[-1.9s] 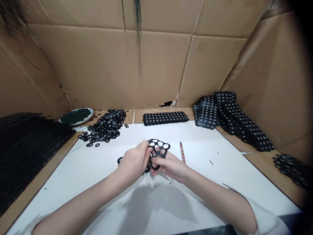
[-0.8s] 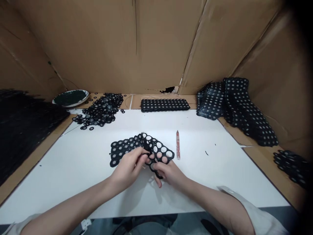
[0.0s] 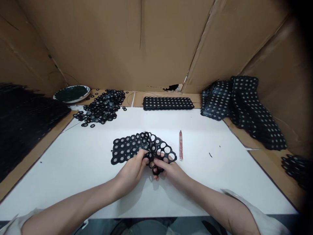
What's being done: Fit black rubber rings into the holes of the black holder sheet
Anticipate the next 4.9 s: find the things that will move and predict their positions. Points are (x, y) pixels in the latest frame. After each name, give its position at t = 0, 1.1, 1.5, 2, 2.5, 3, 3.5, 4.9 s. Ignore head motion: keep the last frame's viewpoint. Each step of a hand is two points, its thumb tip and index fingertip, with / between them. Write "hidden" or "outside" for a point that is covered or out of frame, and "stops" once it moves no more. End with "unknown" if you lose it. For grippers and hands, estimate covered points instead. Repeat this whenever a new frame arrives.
black perforated holder sheet: (145, 147) (146, 148) (147, 152) (149, 152) (149, 153) (149, 162) (146, 161) (157, 167)
left hand: (147, 157)/(151, 158) (149, 160)/(154, 157) (142, 153)/(146, 147) (151, 162)/(152, 152) (146, 161)/(151, 156) (147, 160)/(151, 155) (114, 127)/(120, 131) unknown
right hand: (152, 159)/(153, 165) (154, 157)/(152, 166) (150, 163)/(154, 164) (152, 161)/(151, 168) (156, 164)/(151, 167) (151, 165)/(150, 170) (155, 165)/(151, 171) (161, 160)/(165, 167)

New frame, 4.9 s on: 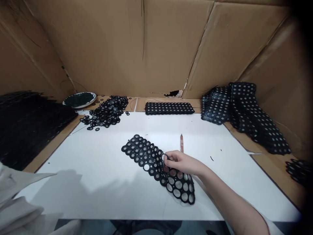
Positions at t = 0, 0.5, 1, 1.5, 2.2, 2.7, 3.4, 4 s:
black perforated holder sheet: (159, 168) (160, 168) (145, 168) (149, 170) (148, 169) (147, 169) (147, 171) (146, 175)
right hand: (163, 161)/(167, 168) (162, 168)/(165, 169) (146, 150)/(146, 151) (138, 162)/(142, 159) (147, 153)/(147, 154) (147, 153)/(146, 153) (145, 156)/(146, 155) (144, 159)/(144, 158)

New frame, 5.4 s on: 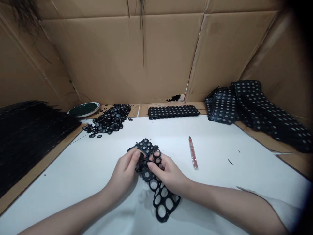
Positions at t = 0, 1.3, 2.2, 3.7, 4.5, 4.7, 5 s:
black perforated holder sheet: (156, 180) (160, 179) (158, 180) (159, 185) (159, 185) (158, 186) (158, 188)
small bunch of black rubber rings: (139, 155) hidden hidden (119, 139) (144, 160) (125, 143) (120, 141)
left hand: (137, 148)/(140, 159) (149, 168)/(153, 160) (147, 164)/(152, 158) (123, 143)/(130, 142) (147, 161)/(151, 160) (131, 144)/(134, 145) (148, 165)/(151, 160)
right hand: (149, 163)/(150, 165) (155, 156)/(158, 157) (153, 160)/(158, 154) (149, 167)/(154, 175) (152, 165)/(154, 168) (153, 167)/(152, 170) (151, 169)/(152, 173)

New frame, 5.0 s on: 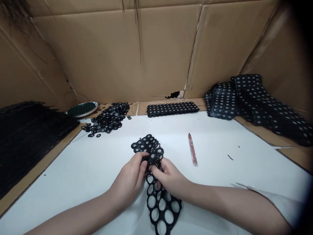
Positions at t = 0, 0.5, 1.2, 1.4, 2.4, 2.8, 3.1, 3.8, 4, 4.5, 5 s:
black perforated holder sheet: (157, 185) (156, 186) (158, 188) (157, 186) (153, 195) (154, 197) (154, 198) (154, 196) (154, 196) (156, 198) (155, 193)
small bunch of black rubber rings: (118, 139) (108, 135) hidden hidden hidden hidden hidden (135, 151) (134, 150) (132, 148) (130, 146)
left hand: (147, 163)/(150, 158) (116, 139)/(123, 136) (150, 165)/(154, 161) (141, 152)/(145, 156) (145, 158)/(149, 158) (144, 164)/(149, 156) (150, 172)/(154, 163) (137, 150)/(139, 149) (145, 160)/(147, 157) (147, 160)/(151, 156) (138, 145)/(141, 151)
right hand: (149, 167)/(151, 171) (147, 171)/(145, 173) (151, 169)/(150, 174) (151, 167)/(145, 171) (146, 172)/(146, 180) (146, 171)/(147, 184) (148, 178)/(151, 188) (150, 176)/(145, 179) (148, 178)/(145, 176) (147, 171)/(145, 174) (146, 163)/(146, 166)

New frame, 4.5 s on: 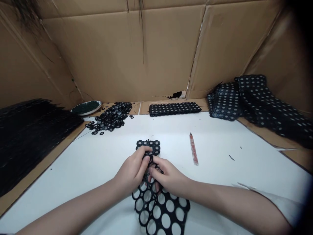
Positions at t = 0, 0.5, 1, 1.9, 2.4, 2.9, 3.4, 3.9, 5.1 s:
black perforated holder sheet: (156, 195) (155, 189) (155, 192) (160, 191) (162, 192) (152, 187) (151, 197) (150, 198) (154, 195)
small bunch of black rubber rings: (134, 146) (132, 144) (134, 147) (126, 141) (132, 143) (138, 145) hidden hidden (139, 150)
left hand: (149, 157)/(152, 154) (140, 142)/(143, 148) (140, 144)/(141, 146) (132, 139)/(135, 139) (152, 164)/(155, 155) (134, 138)/(142, 139) (153, 161)/(157, 161) (155, 166)/(156, 165) (135, 140)/(141, 144)
right hand: (148, 168)/(146, 171) (148, 161)/(148, 164) (150, 165)/(151, 169) (154, 157)/(158, 164) (152, 159)/(153, 163) (149, 165)/(155, 174) (148, 172)/(152, 183) (148, 175)/(152, 185) (150, 164)/(151, 173)

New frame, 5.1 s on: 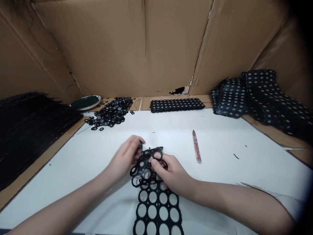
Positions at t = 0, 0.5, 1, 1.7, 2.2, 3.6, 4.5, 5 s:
black perforated holder sheet: (156, 193) (157, 190) (157, 188) (162, 190) (167, 193) (164, 192) (161, 190) (152, 165)
small bunch of black rubber rings: (140, 146) (143, 155) (143, 157) (139, 158) (138, 160) (89, 125) (100, 139) (98, 99)
left hand: (135, 135)/(141, 140) (148, 154)/(149, 157) (152, 156)/(151, 161) (145, 156)/(146, 157) (146, 155)/(146, 161) (99, 123)/(98, 130) (106, 138)/(102, 141) (108, 100)/(103, 103)
right hand: (151, 161)/(152, 170) (151, 163)/(152, 156) (153, 161)/(152, 160) (151, 163)/(154, 164) (152, 163)/(153, 166) (152, 165)/(152, 168) (151, 167)/(150, 170) (148, 167)/(146, 166)

